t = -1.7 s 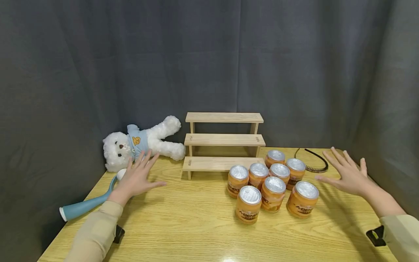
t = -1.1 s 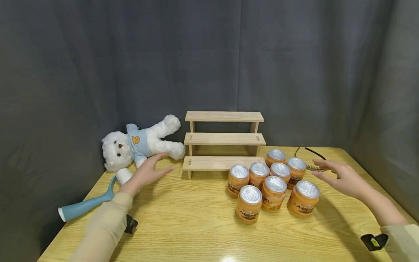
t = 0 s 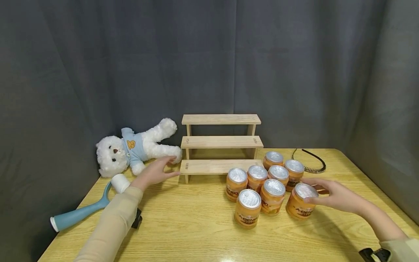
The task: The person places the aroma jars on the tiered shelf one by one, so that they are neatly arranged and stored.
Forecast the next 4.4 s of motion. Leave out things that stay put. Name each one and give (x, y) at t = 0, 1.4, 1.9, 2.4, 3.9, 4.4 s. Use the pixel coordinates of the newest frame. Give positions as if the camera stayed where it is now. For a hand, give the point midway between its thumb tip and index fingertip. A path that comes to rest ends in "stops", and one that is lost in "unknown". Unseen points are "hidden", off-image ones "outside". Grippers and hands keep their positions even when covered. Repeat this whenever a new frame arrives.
orange aroma jar with foil top: (302, 201) (302, 200) (302, 201) (308, 180) (247, 124) (233, 115)
right hand: (298, 186) (299, 189) (299, 189) (305, 170) (247, 114) (233, 105)

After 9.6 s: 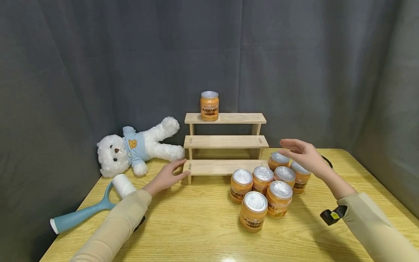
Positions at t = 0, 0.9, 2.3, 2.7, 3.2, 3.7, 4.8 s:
orange aroma jar with foil top: (300, 178) (300, 176) (304, 179) (305, 171) (305, 160) (295, 148) (262, 121)
right hand: (277, 146) (294, 161) (300, 169) (302, 162) (303, 151) (294, 138) (263, 111)

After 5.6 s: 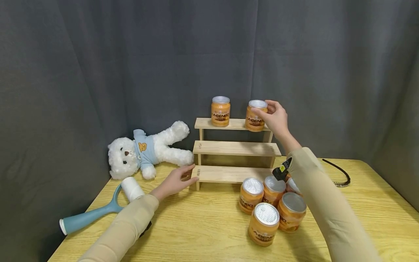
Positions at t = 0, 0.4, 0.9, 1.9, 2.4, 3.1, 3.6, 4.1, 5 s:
orange aroma jar with foil top: (291, 173) (291, 173) (291, 173) (291, 173) (291, 173) (291, 173) (291, 173) (291, 173) (304, 175)
right hand: (258, 106) (254, 103) (254, 107) (254, 119) (254, 119) (266, 126) (281, 142) (285, 159) (299, 164)

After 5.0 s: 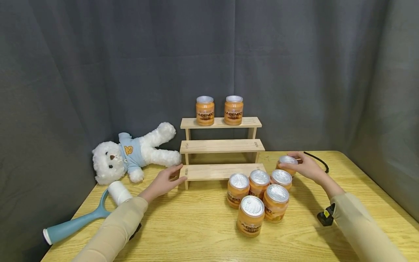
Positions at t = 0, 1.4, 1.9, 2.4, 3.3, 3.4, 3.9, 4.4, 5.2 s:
orange aroma jar with foil top: (286, 167) (289, 155) (275, 142) (253, 139) (218, 134) (215, 135) (203, 139) (199, 137) (198, 136)
right hand: (282, 158) (288, 146) (275, 133) (252, 128) (218, 125) (216, 126) (202, 129) (198, 127) (199, 127)

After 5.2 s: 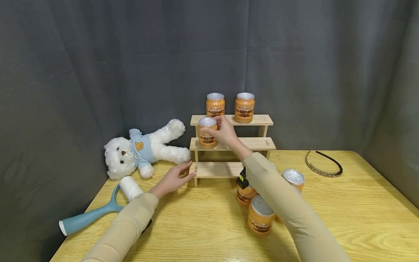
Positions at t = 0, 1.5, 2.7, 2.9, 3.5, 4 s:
right hand: (209, 125) (222, 128) (273, 160) (279, 164) (286, 169) (293, 166)

